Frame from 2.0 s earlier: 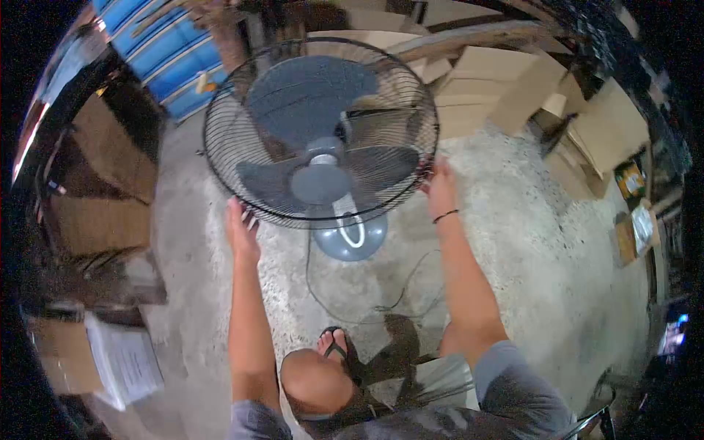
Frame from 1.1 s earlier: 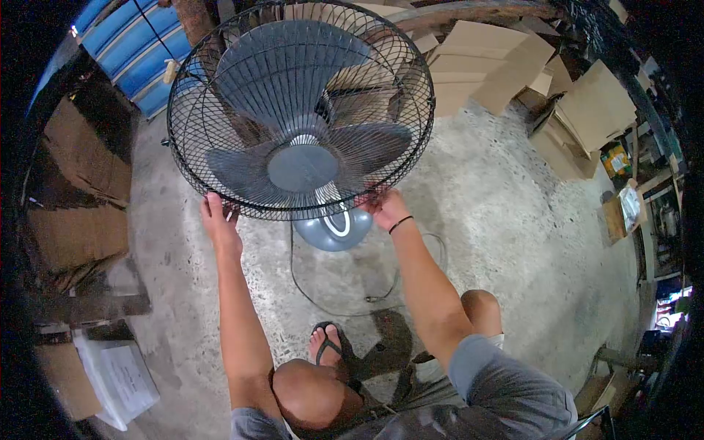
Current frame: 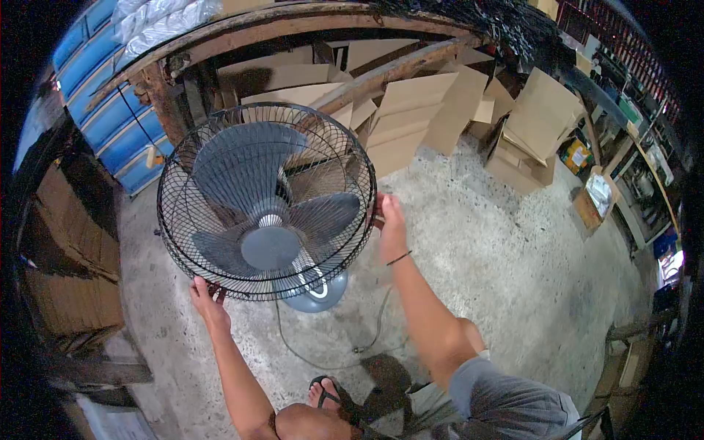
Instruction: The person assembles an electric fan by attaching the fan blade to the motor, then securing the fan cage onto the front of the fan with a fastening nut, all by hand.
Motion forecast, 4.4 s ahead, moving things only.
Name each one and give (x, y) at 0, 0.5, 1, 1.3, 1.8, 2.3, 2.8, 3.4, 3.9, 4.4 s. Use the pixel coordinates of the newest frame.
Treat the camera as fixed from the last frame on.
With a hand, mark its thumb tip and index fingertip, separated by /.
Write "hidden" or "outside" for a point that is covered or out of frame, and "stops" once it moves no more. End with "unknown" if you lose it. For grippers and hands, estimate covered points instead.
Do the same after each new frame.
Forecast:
black wire front fan grille: (268, 217) (270, 218) (270, 219) (271, 219) (273, 218) (259, 213) (298, 295) (278, 236) (257, 222) (260, 222)
left hand: (195, 276)/(201, 277) (196, 278)/(202, 278) (197, 277)/(202, 278) (195, 277)/(201, 277) (198, 279)/(202, 276) (191, 281)/(187, 276) (178, 312)/(187, 308) (152, 240)/(168, 257) (142, 204)/(151, 226) (148, 202)/(154, 226)
right hand: (389, 197)/(376, 197) (376, 153)/(366, 167) (377, 161)/(370, 168) (376, 162)/(369, 168) (381, 156)/(368, 166) (382, 148)/(369, 162) (280, 191)/(293, 191) (410, 191)/(394, 185) (385, 193)/(370, 189) (383, 196)/(371, 191)

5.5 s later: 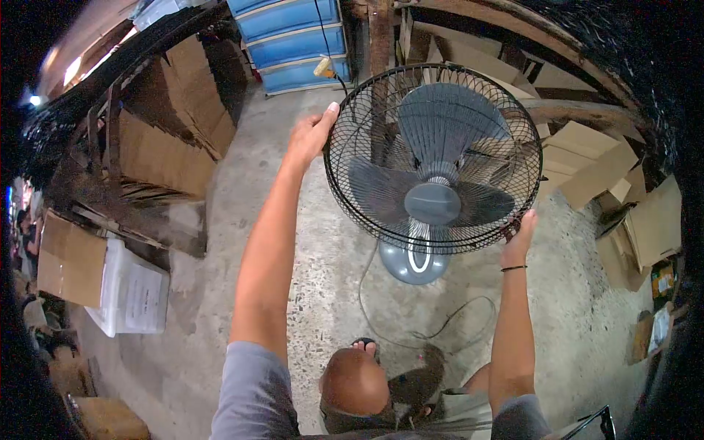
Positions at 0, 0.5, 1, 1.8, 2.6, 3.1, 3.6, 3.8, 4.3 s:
black wire front fan grille: (432, 172) (433, 169) (440, 171) (446, 171) (452, 173) (463, 176) (449, 173) stops
left hand: (335, 104)/(328, 126) (335, 107)/(327, 125) (331, 101)/(334, 123) (336, 105)/(332, 115) (362, 117)/(330, 110) (458, 108)/(438, 52) (467, 119)/(452, 54) (467, 119)/(449, 55) (469, 121)/(455, 58)
right hand: (532, 210)/(524, 204) (530, 208)/(522, 204) (524, 209)/(529, 208) (516, 207)/(522, 198) (515, 206)/(527, 193) (514, 204)/(528, 194) (484, 233)/(474, 229) (481, 232)/(477, 227) (470, 234)/(479, 225)

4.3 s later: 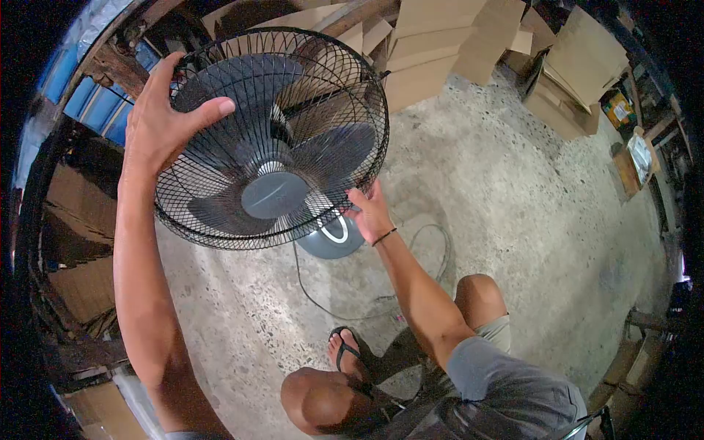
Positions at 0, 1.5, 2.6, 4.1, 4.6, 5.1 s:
black wire front fan grille: (272, 155) (276, 155) (301, 137) (283, 152) (274, 146) (277, 144)
left hand: (223, 106)/(178, 56) (228, 113)/(175, 60) (244, 246)/(262, 229) (195, 220)/(169, 213) (185, 216)/(166, 210) (189, 221)/(170, 214)
right hand: (349, 190)/(360, 170) (331, 125)/(374, 64) (341, 110)/(367, 62) (341, 124)/(382, 67) (341, 115)/(373, 65) (380, 165)/(360, 164)

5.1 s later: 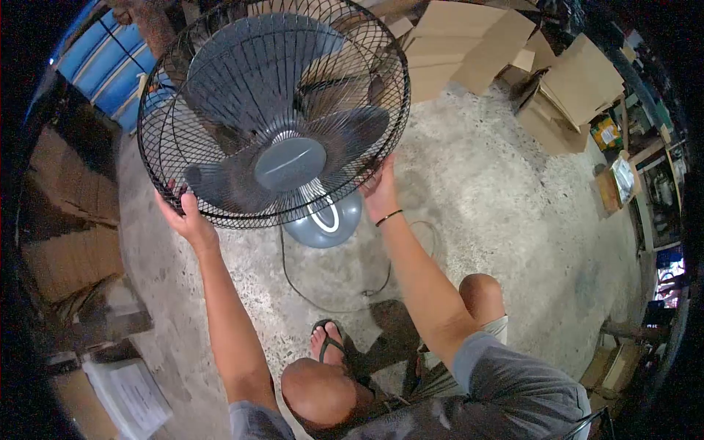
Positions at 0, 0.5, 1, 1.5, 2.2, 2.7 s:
black wire front fan grille: (278, 124) (284, 123) (280, 128) (269, 129) (248, 131) (263, 131)
left hand: (184, 189)/(161, 182) (185, 192)/(161, 186) (186, 191)/(161, 185) (168, 212)/(158, 205) (263, 341)/(255, 333) (143, 122)/(134, 104)
right hand: (389, 154)/(366, 152) (391, 152)/(366, 152) (392, 153)/(366, 152) (416, 229)/(415, 229) (380, 253)/(379, 255) (390, 152)/(362, 153)

